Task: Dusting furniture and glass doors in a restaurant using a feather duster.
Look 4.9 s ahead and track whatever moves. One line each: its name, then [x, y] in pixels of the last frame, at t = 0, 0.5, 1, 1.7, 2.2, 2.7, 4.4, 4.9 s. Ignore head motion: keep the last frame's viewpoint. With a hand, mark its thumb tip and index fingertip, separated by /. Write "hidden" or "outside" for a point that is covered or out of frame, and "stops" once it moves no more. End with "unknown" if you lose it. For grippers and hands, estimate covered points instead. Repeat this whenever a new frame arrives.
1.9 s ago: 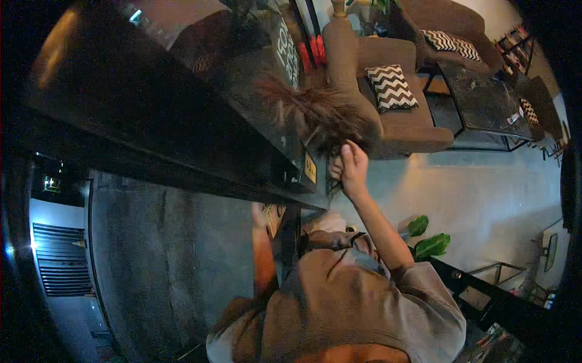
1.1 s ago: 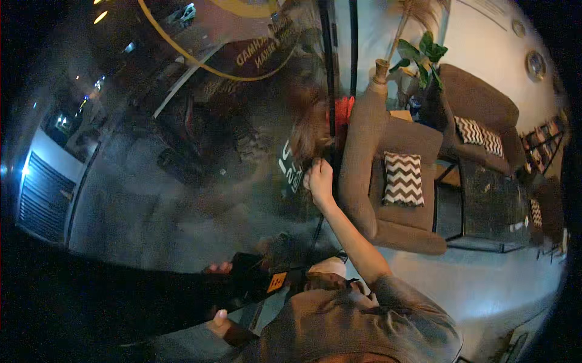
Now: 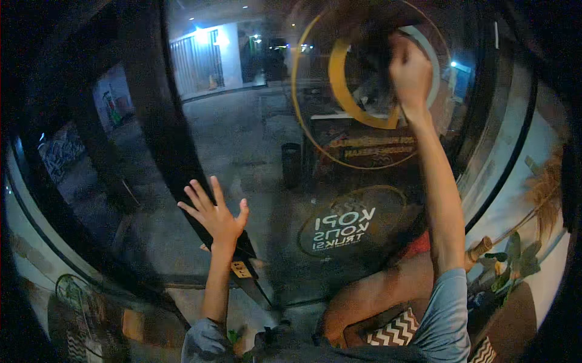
brown feather duster: [375, 32] outside outside hidden hidden outside [392, 244] [396, 235]
left hand: [242, 198]/[214, 177] [241, 206]/[220, 185] [243, 208]/[224, 188] [240, 207]/[222, 184] [237, 209]/[218, 189] [234, 211]/[215, 190] [219, 204]/[190, 183] [225, 203]/[195, 182]
right hand: [384, 49]/[382, 43] outside outside unknown

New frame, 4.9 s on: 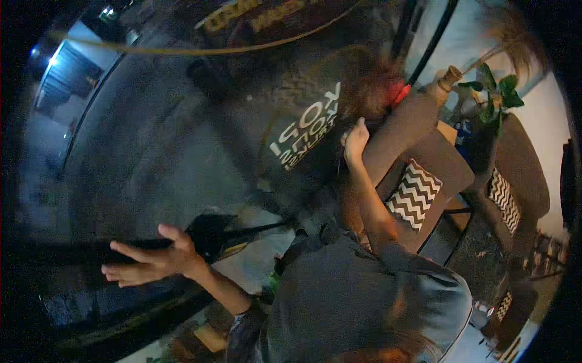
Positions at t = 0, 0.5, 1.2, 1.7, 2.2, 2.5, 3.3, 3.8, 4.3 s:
brown feather duster: [371, 95] [262, 197] [268, 213] [265, 215] [263, 213] [257, 216] [259, 212] [260, 213] [250, 218]
left hand: [159, 221]/[111, 239] [188, 274]/[152, 266] [221, 255]/[211, 247] [222, 256]/[212, 250] [223, 258]/[216, 250] [225, 257]/[217, 251] [223, 257]/[217, 250] [221, 257]/[213, 247] [228, 257]/[219, 249]
right hand: [357, 126]/[351, 130] [294, 177]/[300, 180] [283, 194]/[290, 194] [280, 198]/[296, 196] [276, 199]/[290, 197] stops

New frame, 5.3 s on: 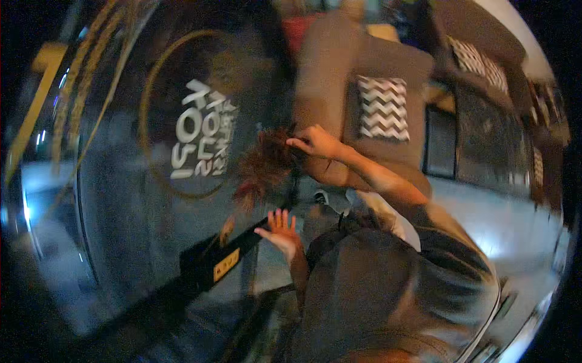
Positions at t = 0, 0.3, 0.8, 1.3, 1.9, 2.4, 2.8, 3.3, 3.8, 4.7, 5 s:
brown feather duster: [268, 163] [345, 178] [422, 221] [465, 237] [488, 193] [479, 190] [474, 195] [448, 122] [427, 42] hidden hidden
left hand: [255, 227]/[267, 215] [314, 175]/[314, 169] [432, 201]/[424, 204] [477, 225]/[466, 226] [487, 170]/[480, 170] [462, 160]/[466, 173] [450, 165]/[456, 182] [422, 107]/[424, 108] [404, 31]/[396, 42] outside outside
right hand: [293, 139]/[300, 138] [371, 183]/[376, 194] [421, 239]/[417, 245] [458, 254]/[462, 253] [496, 211]/[495, 209] [496, 196]/[492, 193] [492, 196]/[492, 195] [465, 119]/[463, 120] [444, 41]/[441, 39] unknown

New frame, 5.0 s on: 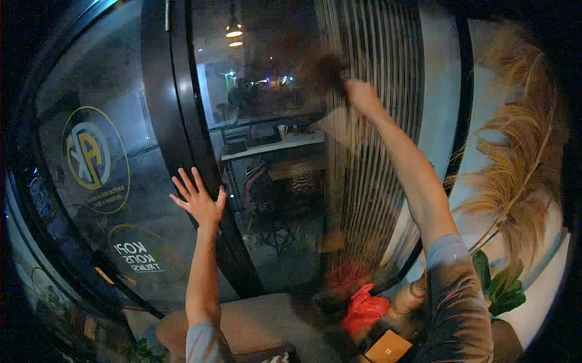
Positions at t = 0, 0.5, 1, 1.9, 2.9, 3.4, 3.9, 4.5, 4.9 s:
brown feather duster: [323, 73] [373, 52] [405, 77] [420, 176] [382, 87] [372, 62] [318, 184] [362, 173] [412, 130]
right hand: [343, 91]/[345, 93] [379, 89]/[378, 92] [396, 112]/[399, 115] [416, 187]/[417, 188] [347, 106]/[340, 108] [367, 87]/[362, 92] [333, 164]/[344, 162] [376, 141]/[386, 143] [396, 152]/[398, 157]

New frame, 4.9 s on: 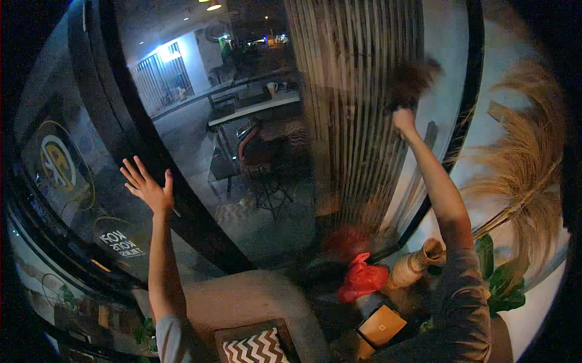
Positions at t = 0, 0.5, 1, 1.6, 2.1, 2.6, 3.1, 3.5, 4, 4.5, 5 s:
brown feather duster: [412, 82] [443, 128] [305, 225] [208, 191] outside outside outside outside outside outside outside
right hand: [392, 108]/[395, 115] [412, 155]/[415, 159] [317, 208]/[330, 204] [253, 192]/[262, 189] outside outside outside outside outside outside unknown

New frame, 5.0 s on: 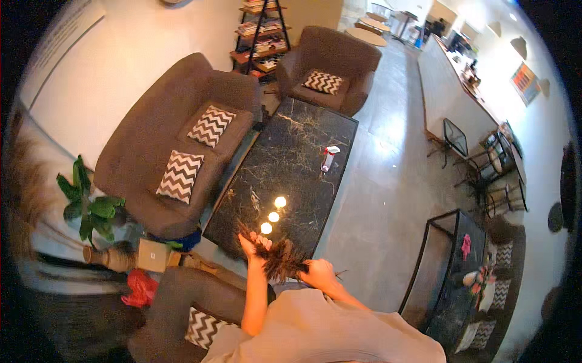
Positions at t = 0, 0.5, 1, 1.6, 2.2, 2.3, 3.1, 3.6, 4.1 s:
brown feather duster: [280, 260] [292, 287] [275, 226] [251, 231] [306, 222] [316, 231] [348, 272] [348, 259] [322, 220]
left hand: [237, 233]/[251, 242] [242, 279]/[259, 279] [264, 262]/[259, 269] [238, 252]/[239, 263] [237, 251]/[237, 262] [234, 252]/[233, 263] [324, 275]/[325, 279] [347, 245]/[339, 244] [338, 175]/[322, 166]
right hand: [299, 273]/[304, 264] [320, 289]/[324, 284] [297, 238]/[298, 237] [268, 214]/[271, 213] [319, 235]/[321, 235] [320, 247]/[323, 247] [361, 284]/[362, 286] [358, 274]/[358, 274] [345, 217]/[346, 218]

